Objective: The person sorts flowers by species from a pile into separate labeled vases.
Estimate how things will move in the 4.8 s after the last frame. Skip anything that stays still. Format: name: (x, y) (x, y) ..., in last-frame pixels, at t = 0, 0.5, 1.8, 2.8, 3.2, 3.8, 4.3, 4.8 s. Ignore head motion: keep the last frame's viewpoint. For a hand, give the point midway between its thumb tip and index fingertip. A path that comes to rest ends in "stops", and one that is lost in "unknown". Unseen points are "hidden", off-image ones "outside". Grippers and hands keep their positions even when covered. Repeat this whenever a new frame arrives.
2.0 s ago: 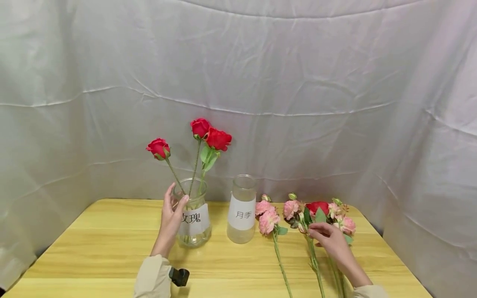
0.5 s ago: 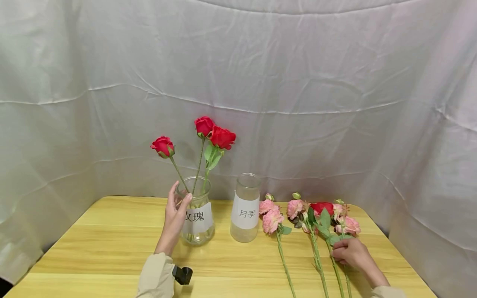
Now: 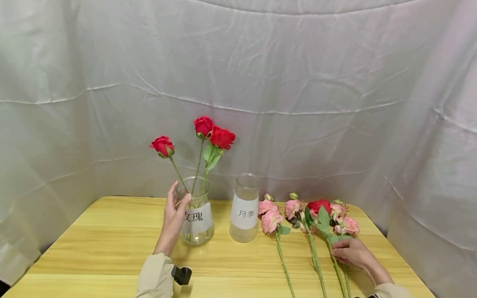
red rose with leafy stem: (324, 220) hidden (332, 190) (312, 158) (299, 150) (286, 139) (271, 137) (260, 138)

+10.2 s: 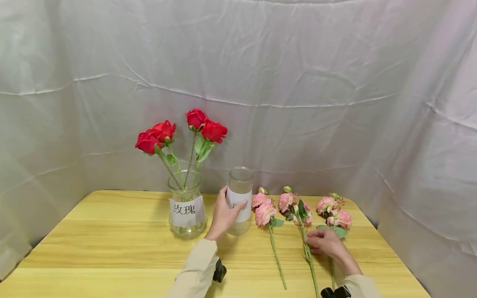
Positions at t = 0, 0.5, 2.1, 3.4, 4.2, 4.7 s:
pink flower stem with green bud: (297, 212) (299, 213) (341, 196) (347, 156) (331, 143) (328, 133)
right hand: (307, 238) (307, 242) (320, 205) (321, 158) (303, 153) (299, 149)

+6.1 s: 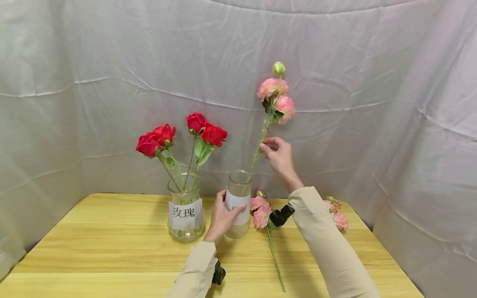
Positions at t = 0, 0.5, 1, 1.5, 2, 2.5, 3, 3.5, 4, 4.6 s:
pink flower stem with green bud: (272, 112) (254, 143) stops
right hand: (263, 144) (256, 152) (257, 163) (266, 178) (274, 196) (277, 223) (274, 239) stops

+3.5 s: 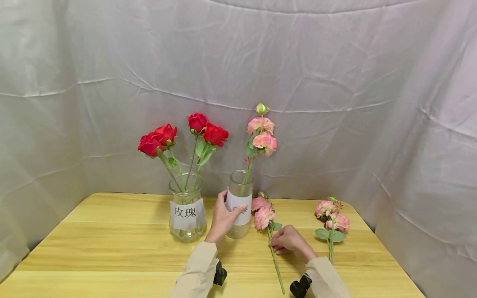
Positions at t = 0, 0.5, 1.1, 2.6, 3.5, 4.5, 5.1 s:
pink flower stem with pink bud: (265, 219) (265, 216) (267, 214) (309, 198) (326, 178) (315, 141) (302, 150)
right hand: (271, 243) (269, 240) (272, 240) (302, 222) (308, 196) (291, 156) (278, 161)

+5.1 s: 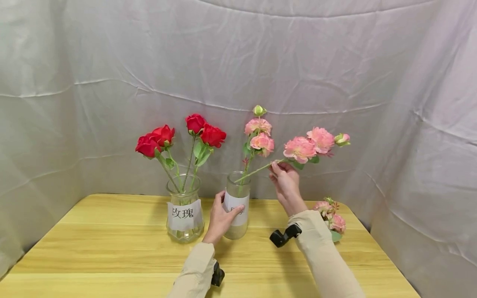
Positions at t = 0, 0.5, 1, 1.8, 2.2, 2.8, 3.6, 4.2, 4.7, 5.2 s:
pink flower stem with pink bud: (299, 151) (283, 151) (261, 147) (227, 169) stops
right hand: (275, 162) (263, 165) (252, 166) (247, 169) (254, 173) (280, 181) (325, 200) (336, 220) (334, 238) (329, 247)

